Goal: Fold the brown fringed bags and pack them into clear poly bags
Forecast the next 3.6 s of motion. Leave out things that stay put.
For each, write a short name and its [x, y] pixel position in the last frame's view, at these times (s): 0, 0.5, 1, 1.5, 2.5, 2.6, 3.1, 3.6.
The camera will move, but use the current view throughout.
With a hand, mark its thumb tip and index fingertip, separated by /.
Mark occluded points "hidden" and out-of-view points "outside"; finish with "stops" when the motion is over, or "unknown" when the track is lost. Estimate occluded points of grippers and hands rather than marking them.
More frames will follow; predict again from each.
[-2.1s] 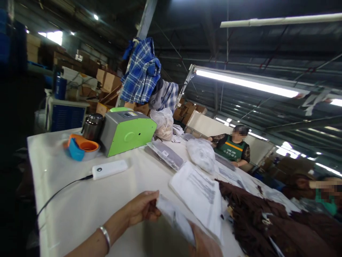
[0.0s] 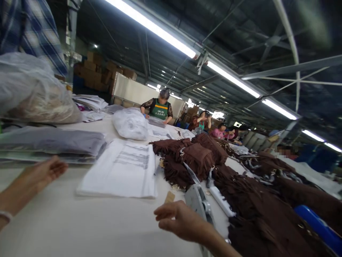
brown fringed bag with wrist strap: [198, 158] [198, 158] [199, 160] [223, 146] outside outside outside outside
right hand: [159, 228]/[154, 217] [207, 166]/[206, 173] [202, 158]/[200, 156] [235, 115]/[232, 116] outside outside outside outside

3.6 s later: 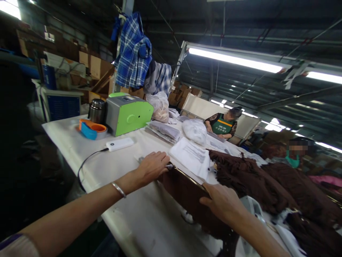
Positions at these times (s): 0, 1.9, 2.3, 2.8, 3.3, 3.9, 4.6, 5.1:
brown fringed bag with wrist strap: [190, 198] [187, 198] [183, 189] [181, 204] [183, 204] stops
left hand: [168, 170]/[168, 165] [154, 162]/[156, 161] [153, 176]/[155, 179] [135, 199]/[144, 194] [149, 168]/[150, 164] [129, 164]/[131, 161] [106, 193]/[106, 192] outside
right hand: [203, 198]/[205, 196] [223, 197]/[228, 199] [216, 217]/[206, 213] [203, 232]/[198, 225] [154, 198]/[156, 184] [148, 187]/[144, 183] [159, 190]/[155, 192] [171, 219]/[167, 219]

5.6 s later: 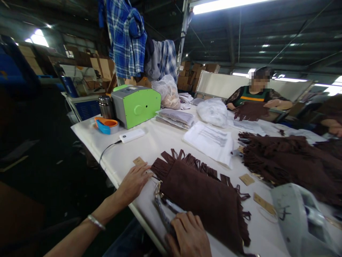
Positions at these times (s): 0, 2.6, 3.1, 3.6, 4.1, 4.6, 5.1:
brown fringed bag with wrist strap: [200, 198] [193, 178] [189, 177] [189, 177] [186, 178] [193, 180] [200, 185]
left hand: [145, 177]/[151, 175] [162, 165]/[163, 158] [159, 164]/[162, 155] [160, 162]/[159, 154] [160, 160]/[162, 159] [184, 197]/[189, 193] [152, 173]/[152, 175]

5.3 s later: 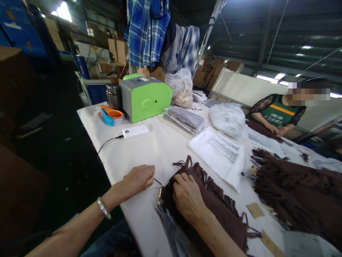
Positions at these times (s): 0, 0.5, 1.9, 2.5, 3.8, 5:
brown fringed bag with wrist strap: [202, 211] [202, 217] [191, 208] [190, 201] [189, 203] [192, 211]
left hand: [150, 177]/[150, 179] [171, 187]/[174, 187] [186, 215]/[191, 183] [166, 159]/[168, 161] [171, 159]/[170, 161] [158, 198]/[159, 201]
right hand: [175, 188]/[175, 191] [201, 211]/[199, 218] [204, 213]/[209, 195] [169, 200]/[173, 180] [173, 184]/[178, 168] [220, 233]/[218, 213]

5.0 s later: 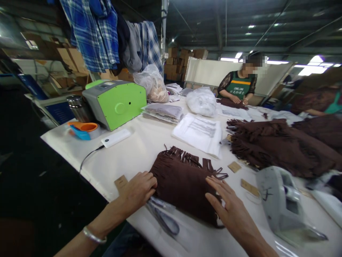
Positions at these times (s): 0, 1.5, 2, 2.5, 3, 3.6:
brown fringed bag with wrist strap: [184, 187] [184, 183] [183, 183] [179, 182] [171, 184] [171, 182]
left hand: [152, 189]/[154, 191] [198, 195]/[207, 197] [200, 205]/[208, 197] [197, 203]/[204, 187] [170, 175]/[174, 175] [199, 210]/[201, 207]
right hand: [209, 194]/[206, 180] [202, 182]/[188, 174] unknown

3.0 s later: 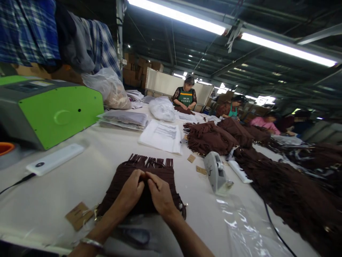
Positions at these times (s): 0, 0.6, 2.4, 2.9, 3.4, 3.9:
brown fringed bag with wrist strap: [143, 188] [142, 188] [136, 189] [141, 191] [144, 191] [151, 192]
left hand: [142, 181]/[145, 179] [170, 202]/[171, 198] [114, 179]/[113, 167] [120, 183]/[118, 172] [124, 186]/[120, 174] [144, 188]/[140, 170]
right hand: [153, 178]/[149, 171] [180, 200]/[179, 191] [156, 188]/[162, 170] [157, 181]/[164, 168] [149, 188]/[157, 171] [159, 188]/[161, 170]

